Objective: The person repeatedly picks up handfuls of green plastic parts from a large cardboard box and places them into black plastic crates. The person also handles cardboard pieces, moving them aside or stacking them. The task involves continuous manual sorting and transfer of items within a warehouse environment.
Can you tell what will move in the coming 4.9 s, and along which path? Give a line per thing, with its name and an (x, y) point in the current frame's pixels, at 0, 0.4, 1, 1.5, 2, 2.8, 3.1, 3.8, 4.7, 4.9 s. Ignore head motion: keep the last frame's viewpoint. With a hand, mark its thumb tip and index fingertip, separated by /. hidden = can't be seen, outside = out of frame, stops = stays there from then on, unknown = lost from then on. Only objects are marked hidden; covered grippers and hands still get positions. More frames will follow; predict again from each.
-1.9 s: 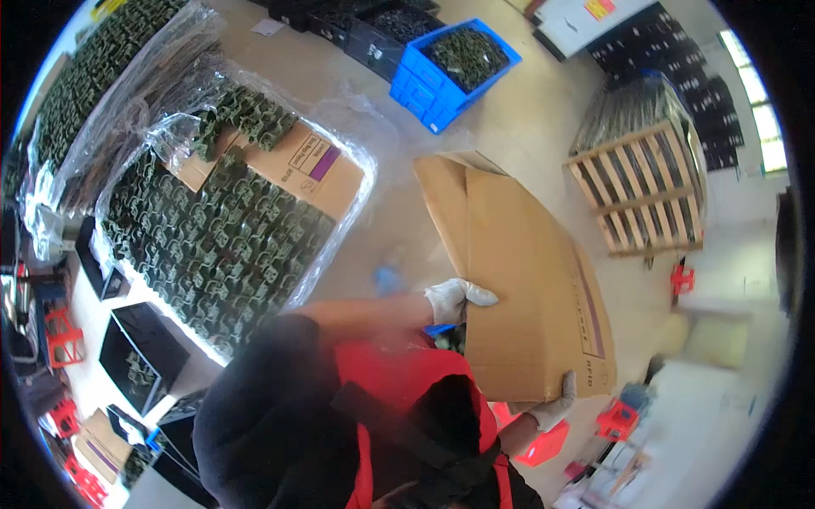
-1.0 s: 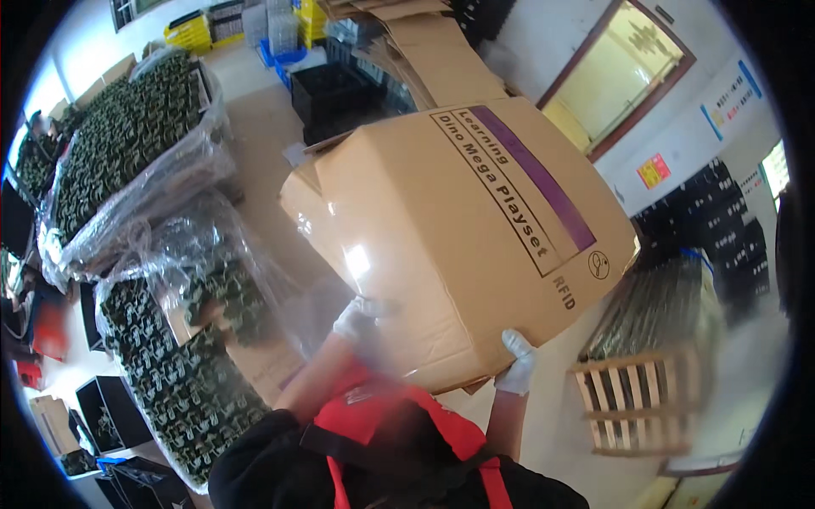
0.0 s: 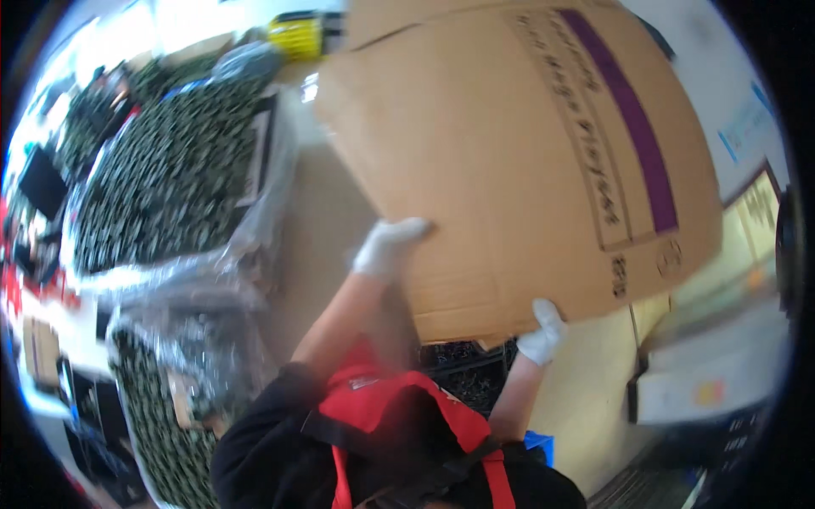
flattened cardboard box: (522, 165) (520, 64) (561, 96) hidden hidden hidden hidden hidden hidden hidden
clear plastic pallet wrap: (191, 350) (191, 350) (191, 350) (191, 350) (191, 350) (201, 351) (232, 297) (228, 323) (210, 347) (210, 347)
left hand: (420, 231)/(426, 221) (436, 68)/(441, 67) (531, 159)/(534, 151) (416, 455)/(424, 459) (345, 483)/(347, 486) (259, 374)/(253, 385) (271, 331)/(275, 329) (254, 425)/(258, 440) (243, 450)/(248, 449) (225, 451)/(231, 444)
right hand: (541, 304)/(554, 281) (538, 111)/(540, 103) (399, 338)/(395, 344) (291, 297)/(289, 292) (365, 334)/(365, 324) (223, 342)/(225, 341) (257, 278)/(259, 276) (243, 332)/(229, 312) (233, 382)/(230, 360) (235, 367)/(243, 349)

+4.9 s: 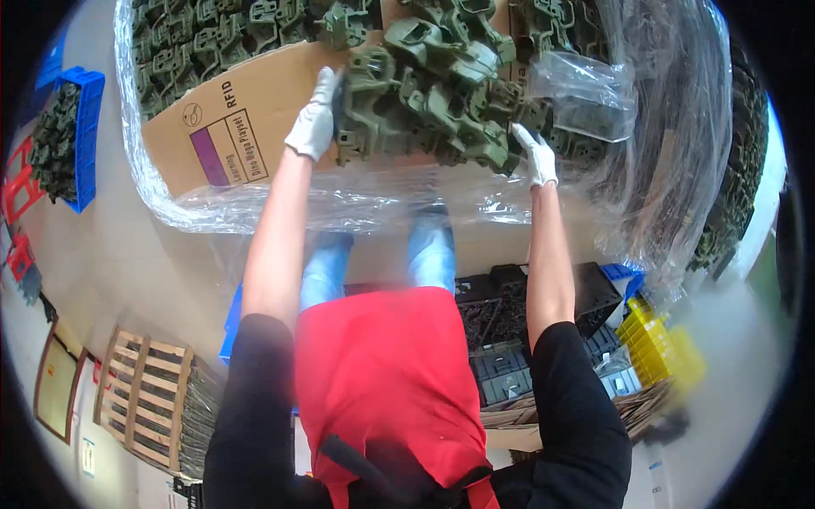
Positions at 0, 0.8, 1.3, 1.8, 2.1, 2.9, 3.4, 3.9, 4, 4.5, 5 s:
bunch of green plastic parts: (430, 115) (422, 123) (395, 135) (271, 153) (232, 170) (201, 196) (47, 276) hidden hidden hidden hidden
left hand: (327, 77)/(338, 70) (300, 98)/(325, 95) (274, 132)/(300, 122) (178, 173)/(206, 148) (179, 181)/(205, 155) (148, 222)/(172, 178) (24, 311)/(34, 263) unknown
right hand: (518, 126)/(530, 128) (513, 141)/(488, 126) (472, 176)/(462, 155) (338, 183)/(343, 151) (265, 173)/(311, 135) (228, 180)/(257, 150) (53, 249)/(61, 242) unknown

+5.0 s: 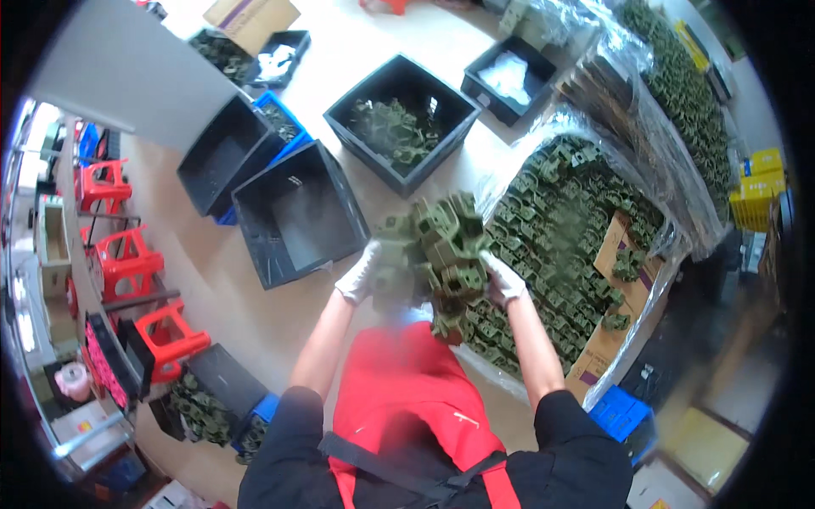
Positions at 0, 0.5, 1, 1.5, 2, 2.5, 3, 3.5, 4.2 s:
bunch of green plastic parts: (430, 257) (388, 129) (412, 122) (412, 122) (412, 122) (412, 122) (412, 122) (412, 122) hidden
bunch of green plastic parts: hidden hidden (471, 278) (471, 278) (469, 277) (463, 282) (465, 290) (441, 169) (397, 119)
left hand: (374, 240)/(396, 240) (359, 107)/(368, 116) (418, 106)/(406, 105) (494, 243)/(499, 228) (487, 256)/(510, 231) (481, 262)/(496, 240) (480, 265)/(483, 258) (422, 153)/(425, 151) (387, 98)/(383, 85)
right hand: (481, 251)/(467, 247) (423, 121)/(421, 130) (455, 168)/(448, 175) (457, 310)/(445, 314) (444, 297)/(437, 321) (448, 305)/(434, 318) (452, 311)/(445, 318) (450, 194)/(473, 211) (428, 165)/(424, 174)

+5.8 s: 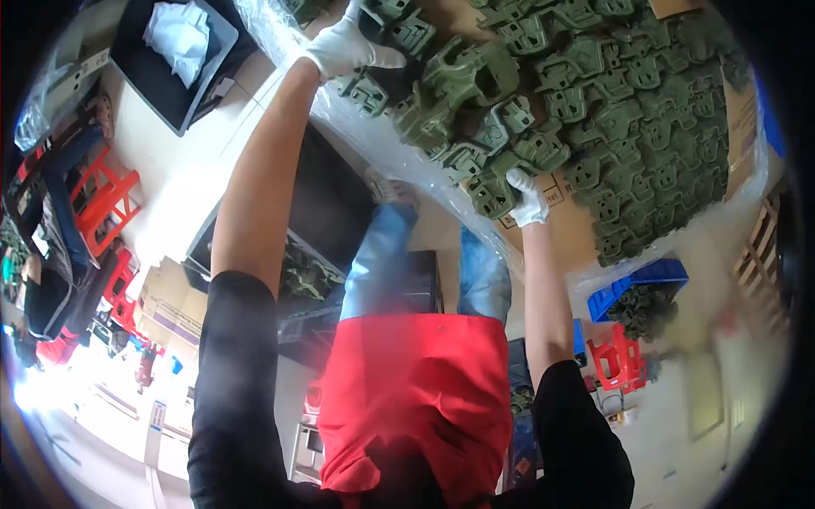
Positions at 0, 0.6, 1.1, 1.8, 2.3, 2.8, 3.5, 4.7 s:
bunch of green plastic parts: (456, 112) (453, 110) (469, 141) (258, 272) (271, 256) (272, 255) hidden hidden
left hand: (407, 61)/outside (387, 39)/(402, 20) (390, 112)/(419, 91) (212, 300)/(218, 277) (258, 289)/(238, 288) (298, 289)/(291, 284) (476, 177)/(456, 145) (604, 109)/(592, 87)
right hand: (513, 172)/(503, 156) (555, 150)/(538, 138) (580, 163)/(557, 155) (263, 254)/(274, 239) (300, 243)/(315, 232) (301, 296)/(311, 292) (585, 251)/(574, 249) (621, 274)/(615, 257)

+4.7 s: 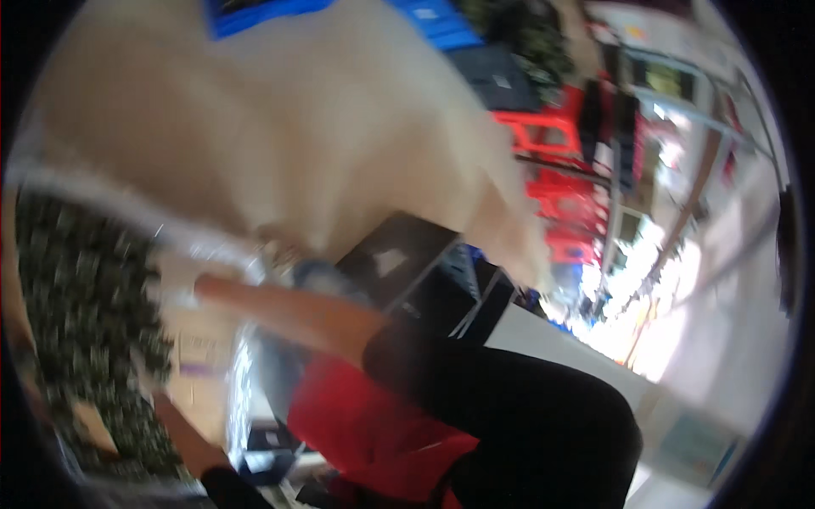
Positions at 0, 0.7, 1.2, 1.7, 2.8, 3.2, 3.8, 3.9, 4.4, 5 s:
bunch of green plastic parts: (134, 312) (145, 314) (150, 319) (133, 317) (365, 441) (362, 420) (359, 434) stops
single green plastic part: hidden hidden hidden hidden (134, 322) (134, 322) (134, 322) (134, 322) (148, 340) (141, 373)
left hand: (133, 375)/(130, 367) (145, 340)/(141, 379) (154, 377)/(157, 351) (130, 370)/(125, 340) (385, 436)/(378, 434) (398, 415)/(402, 404) (381, 428)/(401, 423) (368, 426)/(389, 423) (240, 434)/(247, 444) (155, 436)/(156, 439)
right hand: (148, 307)/(150, 280) (147, 269)/(158, 236) (146, 308)/(144, 261) (147, 287)/(135, 266) (356, 457)/(317, 446) (357, 424)/(328, 425) (228, 388)/(202, 380) (177, 340)/(139, 340) (143, 346)/(148, 339) (137, 379)/(140, 371)

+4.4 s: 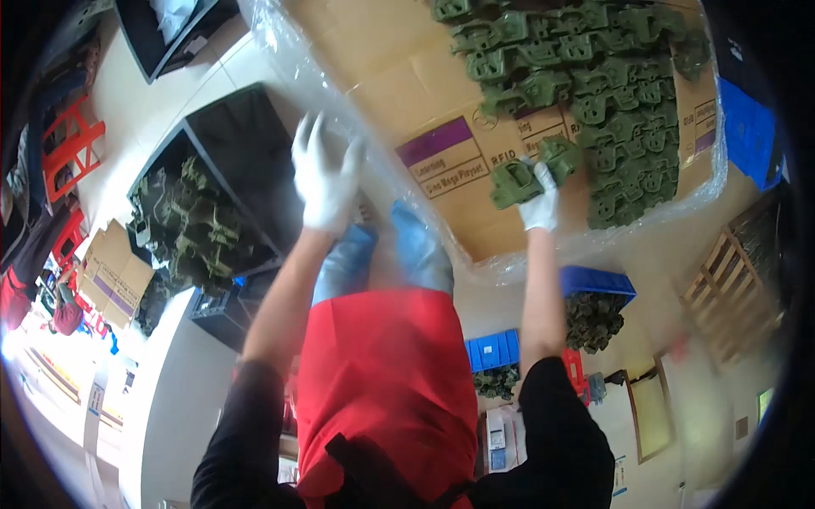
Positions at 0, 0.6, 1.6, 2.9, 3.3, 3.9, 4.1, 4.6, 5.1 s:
single green plastic part: (535, 172) (538, 124) (548, 201) (161, 163) (143, 178) hidden hidden hidden hidden
bunch of green plastic parts: (507, 57) (507, 53) (494, 115) (175, 239) (186, 266) (214, 257) (214, 257) hidden hidden
left hand: (360, 142)/(322, 116) (509, 26)/outside (476, 104)/(460, 91) (185, 273)/(187, 272) (254, 313)/(254, 302) (275, 248)/(293, 240) (278, 272)/(287, 265) (398, 288)/(390, 285) (541, 189)/(530, 157)
right hand: (540, 164)/(529, 155) (546, 124)/(533, 107) (556, 205)/(547, 183) (146, 163)/(159, 159) (122, 177)/(133, 167) (175, 265)/(187, 247) (278, 288)/(292, 273) (572, 315)/(570, 317) (611, 205)/(605, 199)

